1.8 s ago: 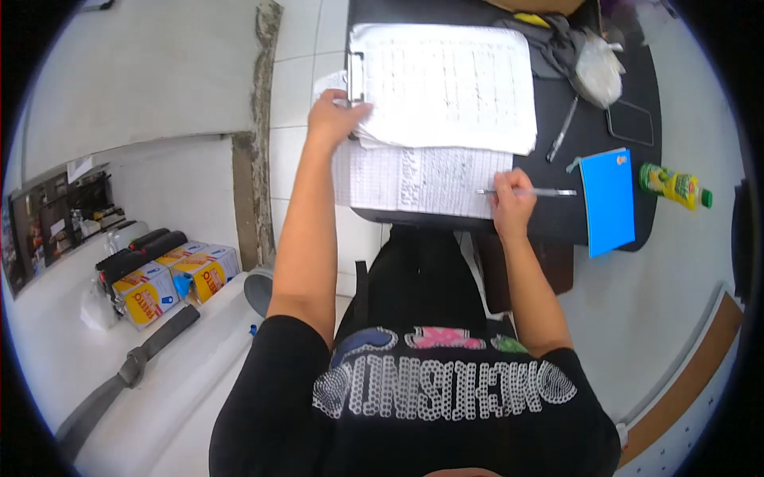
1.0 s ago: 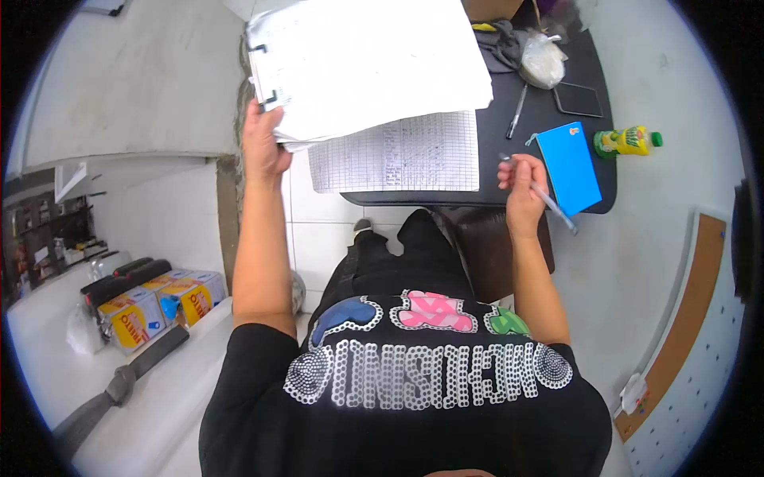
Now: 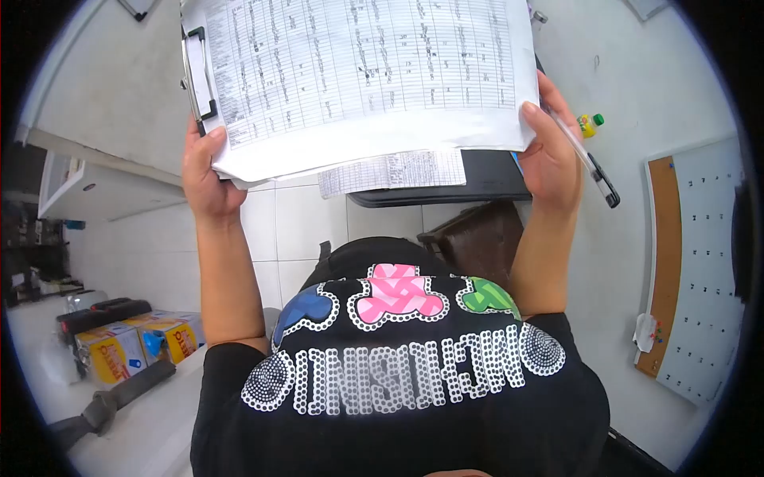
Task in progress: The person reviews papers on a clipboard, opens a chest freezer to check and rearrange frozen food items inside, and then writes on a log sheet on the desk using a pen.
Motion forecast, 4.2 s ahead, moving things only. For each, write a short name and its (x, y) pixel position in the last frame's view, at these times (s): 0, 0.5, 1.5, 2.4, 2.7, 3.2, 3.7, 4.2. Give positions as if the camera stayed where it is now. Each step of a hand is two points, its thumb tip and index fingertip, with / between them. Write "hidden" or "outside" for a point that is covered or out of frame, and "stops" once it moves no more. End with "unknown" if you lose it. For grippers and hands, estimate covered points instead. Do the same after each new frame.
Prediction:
clipboard with stack of papers: (361, 69) (410, 22) (410, 44) (397, 45) (393, 54) (394, 56) (388, 52) (388, 59)
clear pen with black cap: (581, 155) (597, 137) (583, 163) (576, 173) (568, 173) (569, 194) (611, 252) (604, 257)
left hand: (214, 130)/(223, 92) (307, 136)/(360, 52) (390, 115)/(430, 107) (385, 131)/(428, 116) (402, 132)/(425, 117) (409, 138)/(435, 127) (403, 134)/(430, 124) (405, 137)/(422, 128)
right hand: (538, 101)/(527, 69) (560, 90)/(546, 54) (551, 118)/(543, 78) (536, 139)/(536, 85) (528, 142)/(526, 88) (555, 134)/(561, 104) (613, 203)/(628, 197) (611, 221)/(617, 206)

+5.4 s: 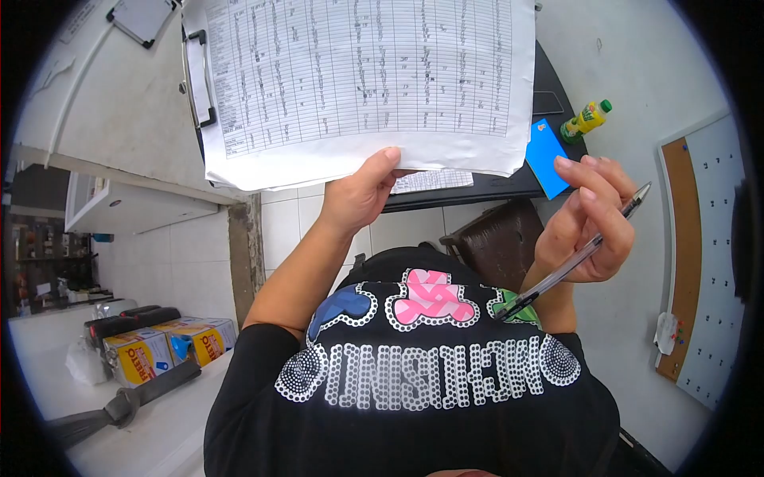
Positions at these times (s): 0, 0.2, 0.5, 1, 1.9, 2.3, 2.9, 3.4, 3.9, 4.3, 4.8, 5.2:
clipboard with stack of papers: (363, 74) (362, 75) (363, 74) (362, 73) (353, 69) (356, 72) (353, 72) (353, 74) (353, 72) (347, 70) (340, 70) (324, 91)
clear pen with black cap: (578, 256) (577, 255) (577, 254) (573, 256) (572, 209) (582, 201) (567, 194) (567, 198) (573, 198) (552, 207) (530, 196) (576, 204)
left hand: (389, 151)/(411, 140) (389, 152)/(408, 136) (390, 150)/(403, 138) (385, 151)/(400, 139) (382, 149)/(393, 124) (382, 150)/(391, 131) (377, 148)/(388, 129) (379, 150)/(391, 135) (379, 150)/(386, 126) (372, 145)/(393, 132) (370, 144)/(392, 130) (352, 126)/(355, 106)
right hand: (581, 187)/(590, 195) (578, 191)/(586, 197) (573, 199)/(583, 204) (564, 205)/(574, 203) (568, 160)/(576, 152) (580, 155)/(602, 146) (560, 150)/(589, 136) (560, 154)/(586, 140) (568, 153)/(593, 140) (542, 156)/(557, 143) (520, 155)/(524, 143) (591, 184)/(548, 149)

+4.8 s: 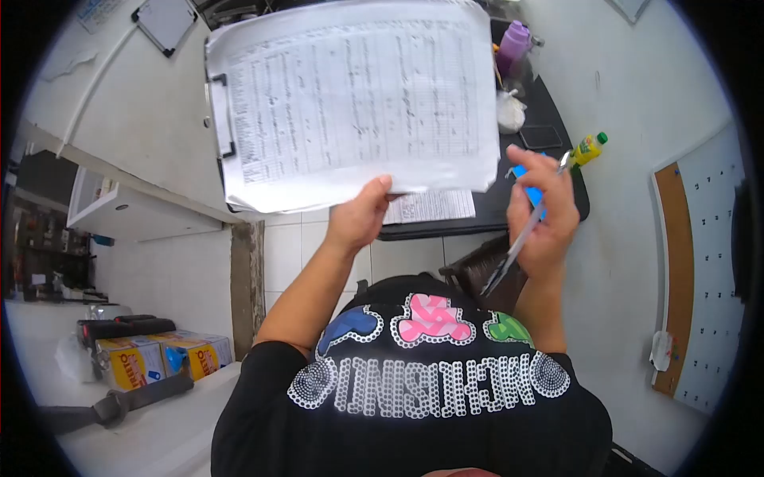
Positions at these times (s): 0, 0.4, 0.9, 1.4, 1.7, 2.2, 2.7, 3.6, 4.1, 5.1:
clipboard with stack of papers: (355, 103) (337, 122) (391, 132) (407, 144) stops
clear pen with black cap: (526, 229) (569, 235) (528, 265) (532, 241) (499, 205) (472, 197) (469, 197) stops
left hand: (384, 178)/(404, 166) (365, 159)/(368, 140) (405, 149)/(410, 146) (437, 215)/(436, 231) (427, 236)/(424, 243) (441, 227)/(431, 230) (438, 223)/(431, 224) stops
right hand: (519, 192)/(523, 182) (582, 217)/(545, 186) (519, 242)/(518, 244) (507, 227)/(515, 224) (471, 202)/(478, 202) (448, 191)/(452, 200) stops

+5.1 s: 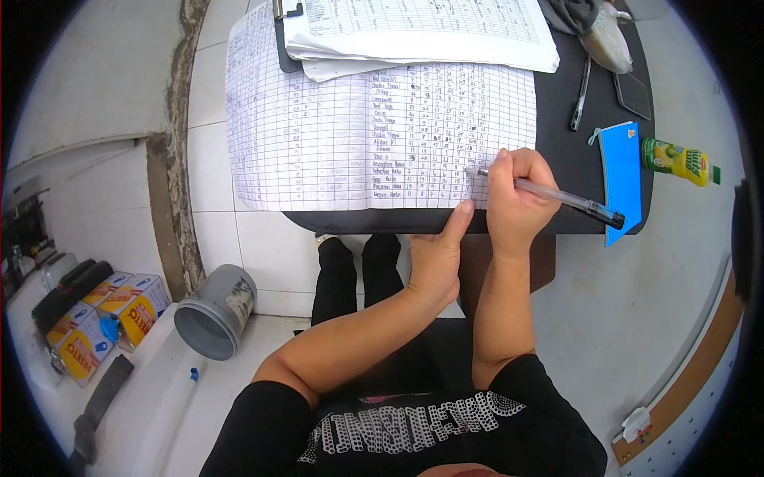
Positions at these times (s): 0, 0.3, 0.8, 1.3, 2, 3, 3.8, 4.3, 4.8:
right hand: (501, 152)/(505, 180) (506, 153)/(511, 179) (530, 151)/(534, 179) (513, 154)/(516, 181) (508, 152)/(512, 180) (509, 152)/(514, 182) (510, 154)/(513, 182) (509, 155)/(513, 183) (523, 144)/(525, 169)

